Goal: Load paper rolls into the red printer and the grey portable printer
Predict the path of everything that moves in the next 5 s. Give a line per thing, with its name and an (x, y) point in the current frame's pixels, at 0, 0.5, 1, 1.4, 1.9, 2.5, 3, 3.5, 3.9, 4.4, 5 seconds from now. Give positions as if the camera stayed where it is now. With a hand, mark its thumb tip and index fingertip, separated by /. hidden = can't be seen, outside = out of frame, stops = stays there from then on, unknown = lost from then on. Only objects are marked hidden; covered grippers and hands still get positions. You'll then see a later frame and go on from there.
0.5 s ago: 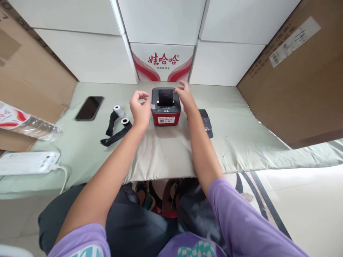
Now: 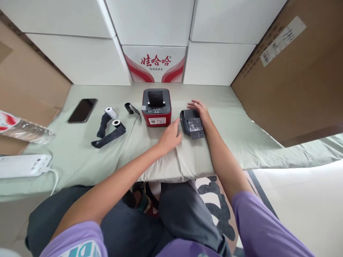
paper roll with glossy black tail: hidden hidden hidden hidden hidden (191, 119) (191, 119) (190, 118) (191, 117) (190, 115) (147, 100)
left hand: (179, 133)/(182, 119) (183, 138)/(184, 119) (182, 137)/(181, 119) (182, 137)/(183, 123) (182, 138)/(187, 121) (182, 127)/(186, 113) (182, 126)/(184, 116) (181, 126)/(185, 115) (183, 128)/(186, 117) (187, 131)/(187, 116) (190, 137)/(195, 124)
right hand: (194, 104)/(192, 103) (200, 100)/(194, 104) (201, 99)/(194, 104) (202, 98)/(195, 103) (201, 98)/(195, 103) (199, 100)/(193, 103) (193, 101)/(194, 103) (189, 119)/(189, 116) (191, 119)/(188, 114) (191, 116)/(191, 113) (146, 103)/(147, 97)

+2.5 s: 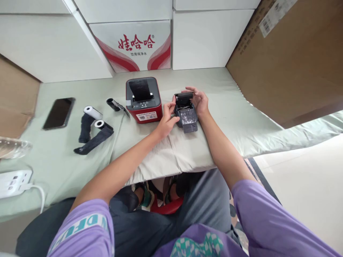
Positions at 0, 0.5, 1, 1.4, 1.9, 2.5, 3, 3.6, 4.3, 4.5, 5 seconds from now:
paper roll with glossy black tail: (185, 109) (185, 109) (183, 108) (184, 107) (183, 105) (123, 91) (123, 132) (120, 128) stops
paper roll with long black tail: (103, 127) (103, 127) (103, 127) (103, 127) (103, 127) (103, 127) (103, 127) (103, 127) (111, 91) (171, 75) (197, 90)
left hand: (176, 119)/(178, 102) (175, 118)/(177, 107) (175, 118)/(177, 105) (177, 120)/(179, 107) (182, 122)/(179, 105) (185, 129)/(189, 115) (187, 134)/(195, 124) (189, 140)/(200, 139) (187, 139)/(196, 134) (186, 138)/(197, 133) (185, 133)/(193, 128)
right hand: (191, 85)/(186, 90) (185, 88)/(186, 90) (182, 109)/(183, 105) (185, 109)/(182, 103) (185, 105)/(184, 102) (124, 96)/(124, 87) (115, 123)/(112, 120) (98, 114)/(96, 115) (116, 93)/(117, 83) (173, 80)/(178, 71) (198, 79)/(199, 79)

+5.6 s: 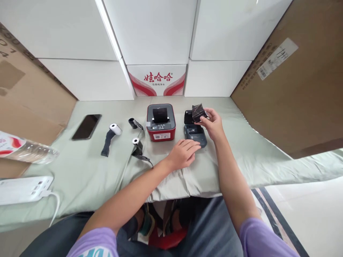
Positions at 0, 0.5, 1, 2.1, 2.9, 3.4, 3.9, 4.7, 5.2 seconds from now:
paper roll with long black tail: (200, 114) (197, 120) (196, 125) (194, 130) hidden hidden hidden hidden hidden
left hand: (193, 153)/(201, 148) (193, 152)/(199, 146) (192, 151)/(199, 146) (191, 150)/(198, 140) (187, 147)/(193, 133) (186, 147)/(193, 131) (182, 145)/(188, 130) (182, 145)/(190, 133) (187, 164)/(195, 149)
right hand: (200, 117)/(203, 111) (197, 122)/(198, 119) (198, 125)/(196, 122) (208, 111)/(204, 113) (199, 129)/(195, 120) (200, 132)/(196, 121) (199, 129)/(196, 121) (198, 131)/(194, 123) (198, 124)/(197, 120)

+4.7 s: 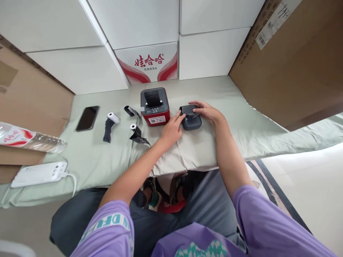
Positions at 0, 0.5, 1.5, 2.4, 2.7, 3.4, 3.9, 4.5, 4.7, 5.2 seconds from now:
left hand: (178, 128)/(185, 115) (183, 144)/(189, 129) (136, 120)/(146, 110) (136, 119)/(146, 110) (137, 118)/(147, 110) (139, 115)/(146, 111) (137, 114)/(145, 112) (137, 114)/(145, 113) (137, 112)/(144, 111) (151, 101)/(151, 102)
right hand: (192, 112)/(188, 105) (193, 105)/(192, 102) (194, 102)/(195, 101) (196, 104)/(197, 103) (196, 105)/(198, 103) (197, 103)/(199, 101) (196, 104)/(198, 102) stops

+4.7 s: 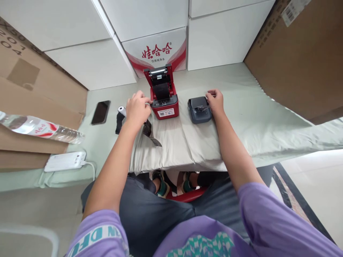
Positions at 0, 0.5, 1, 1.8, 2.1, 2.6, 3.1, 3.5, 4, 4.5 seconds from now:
white paper roll with dark tail: (161, 91) (161, 91) (162, 92) (122, 106) (132, 116) (141, 130) stops
thin black paper roll: (138, 103) (138, 103) (138, 103) (138, 103) (138, 103) (138, 104) (135, 86) (135, 80) (139, 80) (161, 95)
left hand: (146, 105)/(152, 105) (159, 93)/(159, 95) (161, 94)/(162, 92) (122, 106)/(117, 100) (135, 115)/(129, 115) (140, 105)/(140, 100) (133, 79)/(128, 86) (132, 76)/(133, 82) (134, 77)/(135, 82) (157, 94)/(155, 91)

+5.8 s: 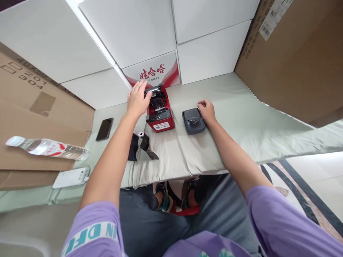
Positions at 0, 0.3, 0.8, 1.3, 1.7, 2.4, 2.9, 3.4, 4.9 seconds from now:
thin black paper roll: (159, 109) (159, 109) (159, 106) (159, 106) (159, 108) (160, 111) (159, 111) (158, 114) (156, 117)
left hand: (155, 103)/(156, 100) (155, 94)/(154, 88) (154, 107)/(157, 104) (155, 108)/(158, 107) (158, 108)/(160, 107) (157, 111)/(157, 113) (156, 111)/(159, 107) (156, 119)/(161, 116) (158, 123)/(157, 117)
right hand: (199, 106)/(198, 106) (199, 106)/(198, 105) (199, 106)/(198, 106) (199, 106)/(198, 105) (199, 106)/(197, 105) (199, 106)/(197, 105) (199, 105)/(198, 105) (196, 96)/(196, 95) unknown

